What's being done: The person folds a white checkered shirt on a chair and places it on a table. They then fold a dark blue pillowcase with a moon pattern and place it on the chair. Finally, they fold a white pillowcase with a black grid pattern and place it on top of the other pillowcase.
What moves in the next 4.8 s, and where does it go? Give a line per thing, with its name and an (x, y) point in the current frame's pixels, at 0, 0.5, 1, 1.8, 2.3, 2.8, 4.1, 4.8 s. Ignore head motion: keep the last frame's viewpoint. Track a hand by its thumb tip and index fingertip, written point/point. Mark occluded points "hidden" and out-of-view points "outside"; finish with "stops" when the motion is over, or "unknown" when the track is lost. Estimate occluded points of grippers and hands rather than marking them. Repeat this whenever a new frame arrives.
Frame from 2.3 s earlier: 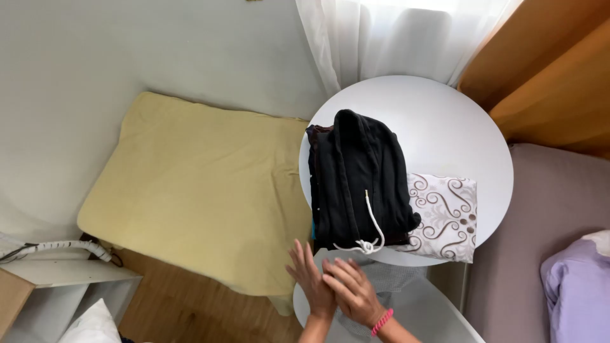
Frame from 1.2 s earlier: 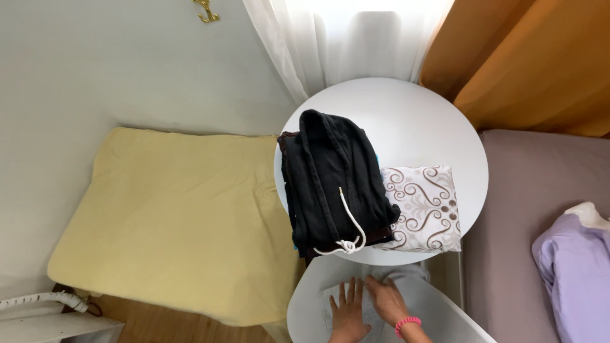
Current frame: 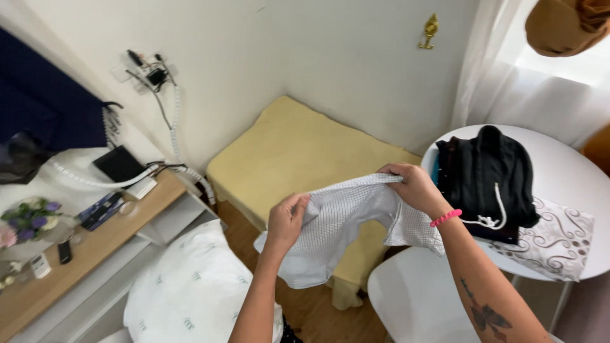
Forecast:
white checkered shirt: (338, 219) (243, 223) (110, 248) (195, 329) (199, 322) (213, 314) (107, 263) (204, 299)
left hand: (307, 197)/(309, 197) (199, 207)/(201, 202) outside outside outside (136, 327)/(129, 306) outside outside
right hand: (390, 186)/(378, 174) (316, 161)/(312, 156) (241, 168)/(237, 165) (281, 295)/(278, 297) (241, 262)/(236, 262) (220, 242)/(213, 234) (216, 199)/(201, 198) (286, 256)/(287, 253)

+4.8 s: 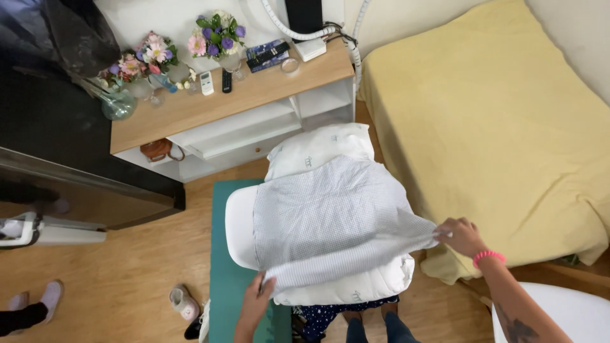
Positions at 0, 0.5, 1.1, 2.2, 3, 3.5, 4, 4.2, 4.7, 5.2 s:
white checkered shirt: (334, 224) (331, 219) (327, 224) (328, 239) (339, 249) (338, 256) stops
left hand: (274, 281)/(272, 276) (265, 253)/(256, 248) (272, 262)/(249, 271) (256, 279)/(230, 283) (285, 232)/(284, 226) (287, 301)/(285, 287) (279, 262)/(256, 267) (271, 266)/(260, 273) (262, 264)/(262, 274) (264, 261)/(262, 262)
right hand: (436, 238)/(435, 234) (422, 201)/(425, 198) (419, 218)/(430, 234) (408, 208)/(433, 196) (368, 188)/(367, 188) (396, 261)/(390, 252) (404, 230)/(405, 238) (397, 236)/(401, 242) (399, 229)/(401, 236) (407, 199)/(408, 201)

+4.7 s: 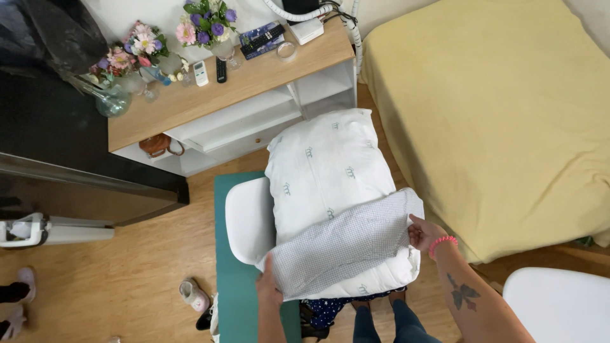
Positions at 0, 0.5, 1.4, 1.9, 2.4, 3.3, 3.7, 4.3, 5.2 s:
white checkered shirt: (343, 244) (342, 244) (335, 243) (326, 238) (304, 245) (357, 228) (358, 230) (351, 240) (404, 225)
left hand: (267, 255)/(268, 265) (269, 253)/(268, 253) (275, 277)/(283, 287) (260, 258)/(268, 248) (220, 265)/(211, 259) (330, 245)/(312, 231) (332, 242)/(312, 229) (307, 243)/(309, 249) (444, 335)/(422, 306)
right hand: (409, 216)/(411, 224) (417, 185)/(417, 187) (370, 229)/(394, 203) (330, 285)/(329, 238) (329, 291)/(323, 252) (395, 227)/(389, 216) (380, 221)/(393, 197) (381, 230)/(388, 207) (422, 236)/(402, 237)

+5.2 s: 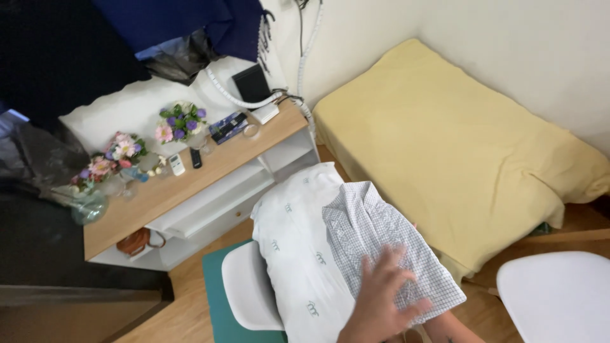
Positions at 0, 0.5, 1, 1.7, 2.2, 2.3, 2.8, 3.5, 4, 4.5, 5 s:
white checkered shirt: (386, 246) (448, 294) outside outside outside outside outside outside outside outside outside
left hand: (434, 315)/(412, 298) (397, 259)/(408, 256) (566, 338)/(579, 342) outside outside outside outside outside outside outside outside
right hand: (403, 250)/(387, 257) (484, 262)/(440, 262) outside outside outside outside outside outside outside outside outside

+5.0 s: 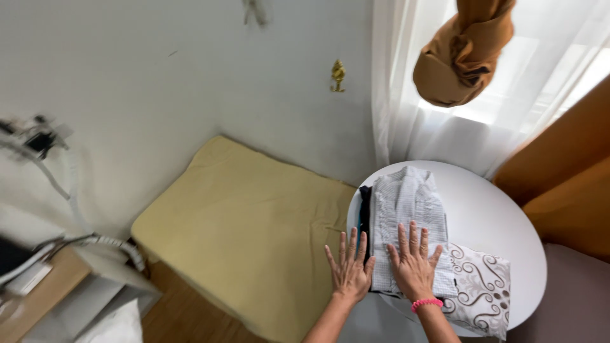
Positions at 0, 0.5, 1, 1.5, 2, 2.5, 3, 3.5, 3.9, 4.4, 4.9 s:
left hand: (373, 257)/(363, 233) (243, 327)/(221, 311) outside outside outside outside outside outside outside outside outside/(347, 335)
right hand: (390, 248)/(402, 226) (267, 314)/(271, 285) outside outside outside outside outside outside outside outside outside

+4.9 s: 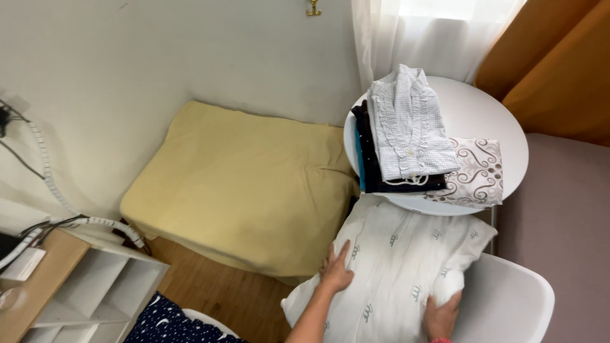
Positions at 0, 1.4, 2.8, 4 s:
white pillow with small teal logos: (393, 272) (356, 234) stops
dark blue moon-pattern pillow: (176, 326) (176, 326) outside (330, 255)
left hand: (351, 274)/(346, 240) outside outside (283, 245)/(292, 239)
right hand: (430, 293)/(455, 286) outside/(206, 307) outside/(172, 324) (369, 242)/(374, 235)

